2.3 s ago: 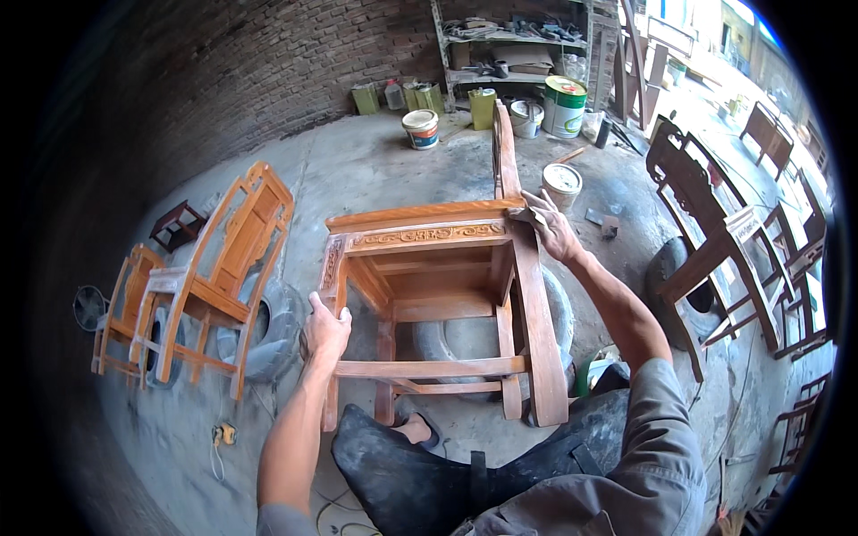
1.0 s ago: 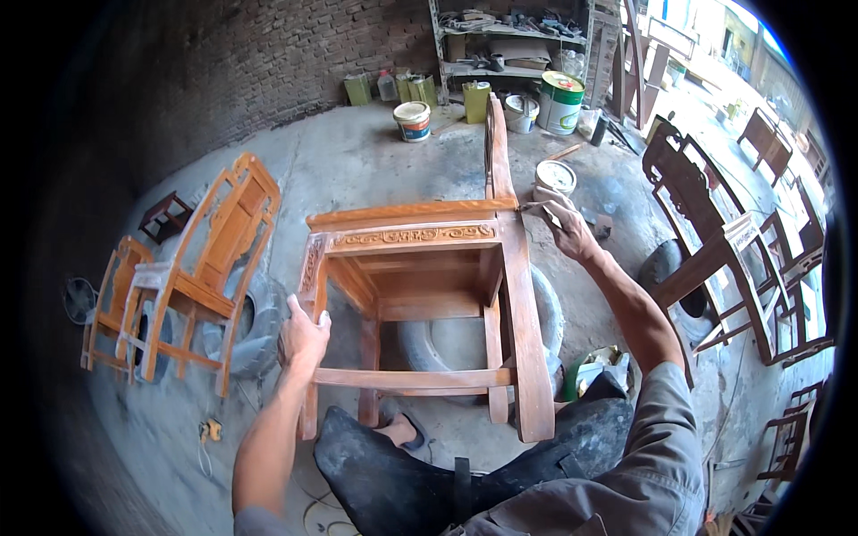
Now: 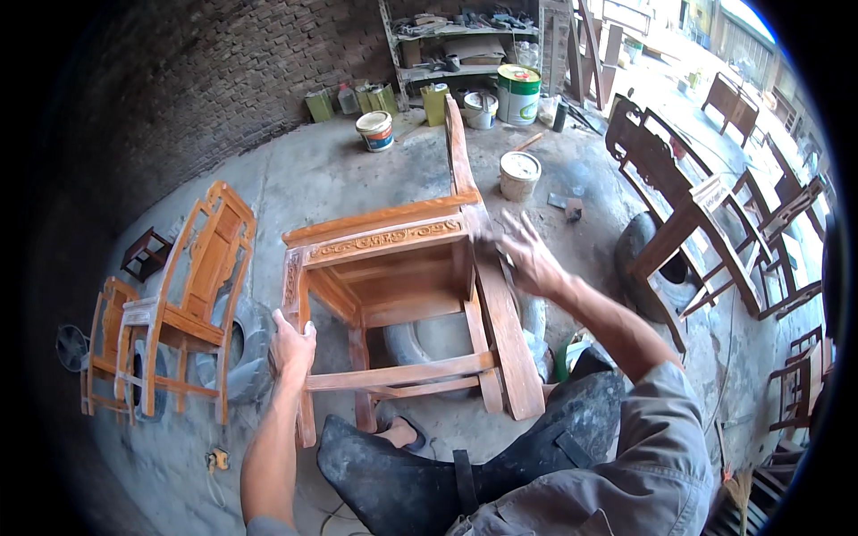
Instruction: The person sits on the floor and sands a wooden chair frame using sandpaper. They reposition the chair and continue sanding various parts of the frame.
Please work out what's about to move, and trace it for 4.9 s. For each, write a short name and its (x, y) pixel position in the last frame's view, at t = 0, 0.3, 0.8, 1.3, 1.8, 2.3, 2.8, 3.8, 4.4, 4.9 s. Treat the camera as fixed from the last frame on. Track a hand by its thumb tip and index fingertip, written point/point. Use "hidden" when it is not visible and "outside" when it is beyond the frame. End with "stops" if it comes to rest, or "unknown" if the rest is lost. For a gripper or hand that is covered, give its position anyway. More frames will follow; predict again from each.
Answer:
carved wooden chair frame: (405, 292) (405, 287) (401, 288) (402, 290) (404, 288) (402, 289) (401, 290) (413, 279) (388, 298) (395, 302)
piece of sandpaper: (488, 241) (502, 197) (485, 199) (485, 197) (486, 179) (483, 184) (470, 190) (483, 164) (480, 178) (369, 226)
right hand: (509, 257)/(484, 232) (495, 203)/(486, 197) (483, 202)/(475, 196) (489, 204)/(481, 196) (485, 179)/(470, 185) (497, 181)/(479, 183) (485, 192)/(463, 188) (477, 187)/(462, 176) (492, 194)/(479, 178) (385, 227)/(380, 214)

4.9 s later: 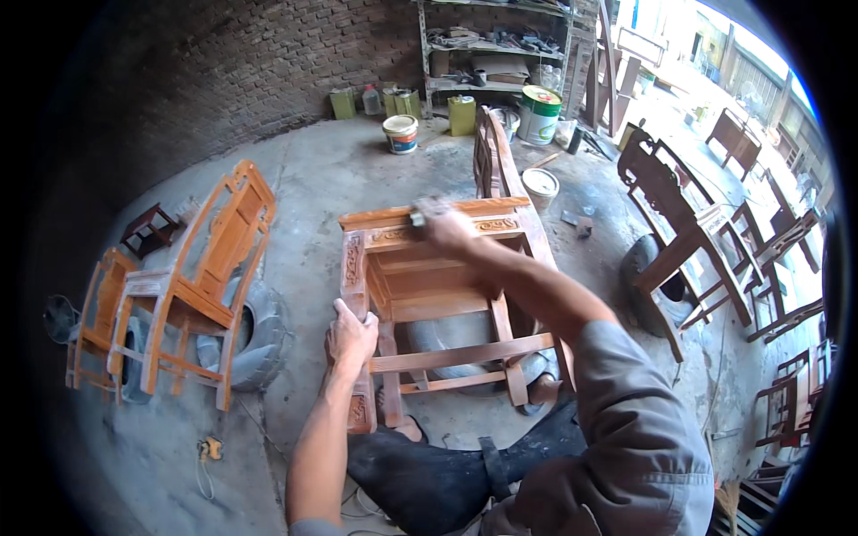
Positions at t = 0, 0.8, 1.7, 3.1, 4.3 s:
piece of sandpaper: (421, 216) (468, 214) (466, 208) (393, 218) (353, 218)
right hand: (437, 218)/(432, 206) (478, 224)/(463, 199) (450, 223)/(450, 214) (405, 236)/(390, 210) (362, 238)/(359, 223)

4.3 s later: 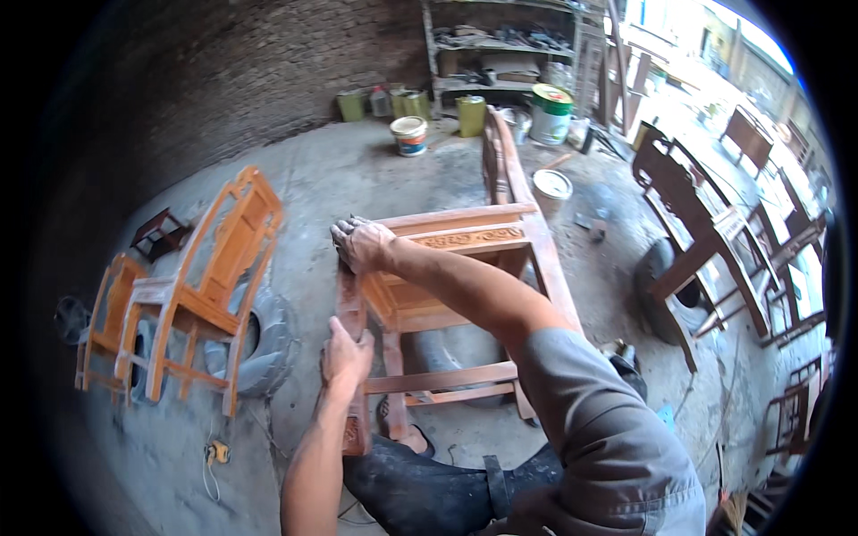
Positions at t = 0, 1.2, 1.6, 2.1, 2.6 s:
piece of sandpaper: (342, 236) (556, 208) (528, 217) (543, 207) (502, 223)
right hand: (351, 257)/(348, 241) (567, 225)/(565, 184) (551, 232)/(525, 219) (559, 219)/(528, 213) (542, 227)/(508, 219)

